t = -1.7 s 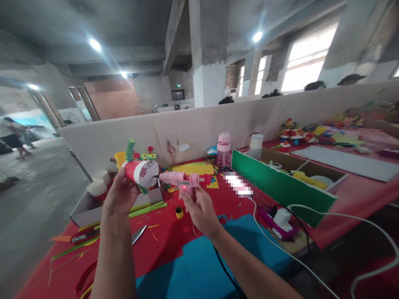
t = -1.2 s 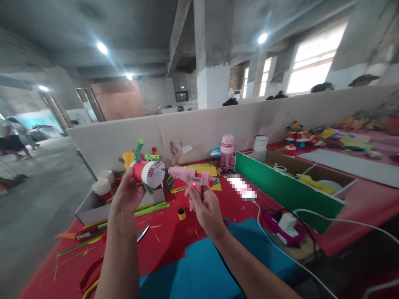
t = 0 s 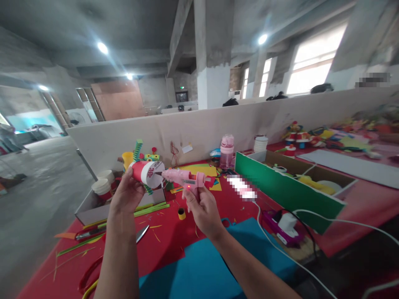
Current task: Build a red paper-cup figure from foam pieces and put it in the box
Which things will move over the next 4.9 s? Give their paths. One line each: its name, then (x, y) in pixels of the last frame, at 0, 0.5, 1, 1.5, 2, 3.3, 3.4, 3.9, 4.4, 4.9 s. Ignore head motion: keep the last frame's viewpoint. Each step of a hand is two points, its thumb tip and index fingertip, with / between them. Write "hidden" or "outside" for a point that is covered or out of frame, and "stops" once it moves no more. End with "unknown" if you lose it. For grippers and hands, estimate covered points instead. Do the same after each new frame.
red paper-cup figure: (147, 173) (147, 173) (147, 173) (146, 172) (145, 172) (134, 176) (135, 178) (136, 173) (141, 171) (141, 172)
pink hot glue gun: (185, 179) (185, 181) (186, 180) (185, 181) (184, 181) (213, 192) (214, 192) stops
small yellow foam tube: (181, 213) (181, 213) (181, 213) (181, 213) (181, 213) (181, 213) (181, 213) (178, 210) (167, 165) (166, 168)
left hand: (133, 165)/(138, 163) (133, 166)/(137, 164) (132, 166)/(139, 163) (131, 166)/(139, 161) (132, 166)/(138, 163) (121, 169)/(128, 165) (120, 170)/(128, 164) (122, 168)/(125, 165) (128, 168)/(132, 164) (128, 169)/(130, 164)

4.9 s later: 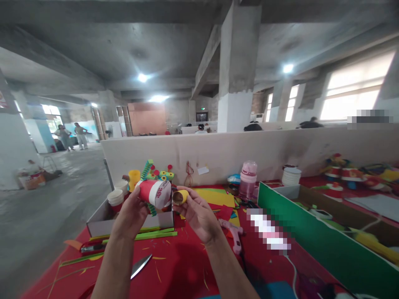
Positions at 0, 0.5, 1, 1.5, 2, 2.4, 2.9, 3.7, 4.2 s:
red paper-cup figure: (153, 193) (142, 190) (143, 190) (147, 191) (153, 193) (153, 192) (157, 194) stops
small yellow foam tube: (180, 197) (178, 253) (178, 258) (183, 216) (184, 199) (178, 199) stops
left hand: (141, 188)/(145, 183) (127, 184)/(133, 183) (127, 183)/(133, 180) (132, 185)/(137, 181) (138, 186)/(144, 181) (141, 185)/(147, 183) (144, 186)/(148, 184) (147, 187)/(151, 183) (147, 186)/(152, 183)
right hand: (186, 196)/(179, 188) (178, 255)/(175, 249) (183, 243)/(186, 236) (180, 219)/(178, 211) (183, 204)/(184, 192) (177, 205)/(180, 193) (175, 206)/(177, 195) stops

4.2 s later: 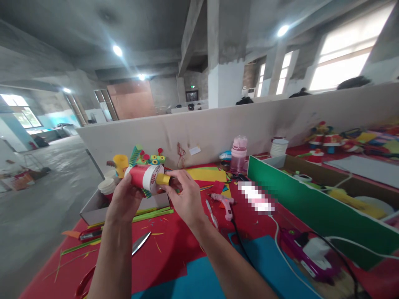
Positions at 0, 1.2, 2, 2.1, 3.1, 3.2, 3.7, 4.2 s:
red paper-cup figure: (145, 178) (144, 178) (143, 178) (143, 178) (141, 178) (145, 179) (182, 191) (187, 195)
left hand: (131, 170)/(138, 167) (129, 171)/(136, 166) (129, 172)/(137, 167) (129, 172)/(137, 167) (128, 173)/(135, 172) (132, 173)/(136, 172) (187, 190)/(178, 185) (193, 194)/(184, 188)
right hand: (164, 185)/(164, 176) (162, 186)/(163, 177) (162, 186)/(163, 178) (162, 186)/(163, 179) (157, 195)/(166, 171) (172, 194)/(180, 174) (207, 205)/(200, 205) (179, 225)/(178, 230)

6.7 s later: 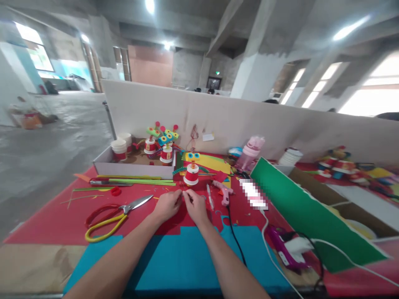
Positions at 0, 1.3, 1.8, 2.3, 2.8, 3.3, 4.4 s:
red foam piece: (220, 177) (225, 169) (178, 194) (180, 196) (181, 195) (182, 196) hidden
left hand: (179, 198)/(180, 199) (183, 198)/(181, 203) (180, 191)/(180, 193) (182, 192)/(178, 196) (181, 191)/(177, 194) (182, 191)/(179, 194) (180, 186)/(180, 187)
right hand: (184, 192)/(183, 198) (232, 171)/(230, 168) (182, 192)/(181, 188) (181, 197)/(183, 194) (185, 193)/(185, 193) (187, 191)/(186, 194) unknown

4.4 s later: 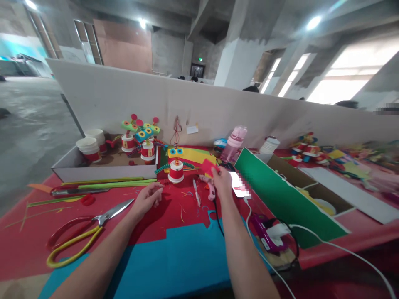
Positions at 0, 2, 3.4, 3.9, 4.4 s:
small blue foam piece: hidden (176, 191) (181, 180) stops
scissors with red and yellow handles: (101, 219) (114, 202) (145, 195) stops
left hand: (163, 189)/(163, 189) (105, 226)/(104, 207) (140, 203)/(146, 190) (138, 203)/(144, 192) (139, 204)/(144, 193)

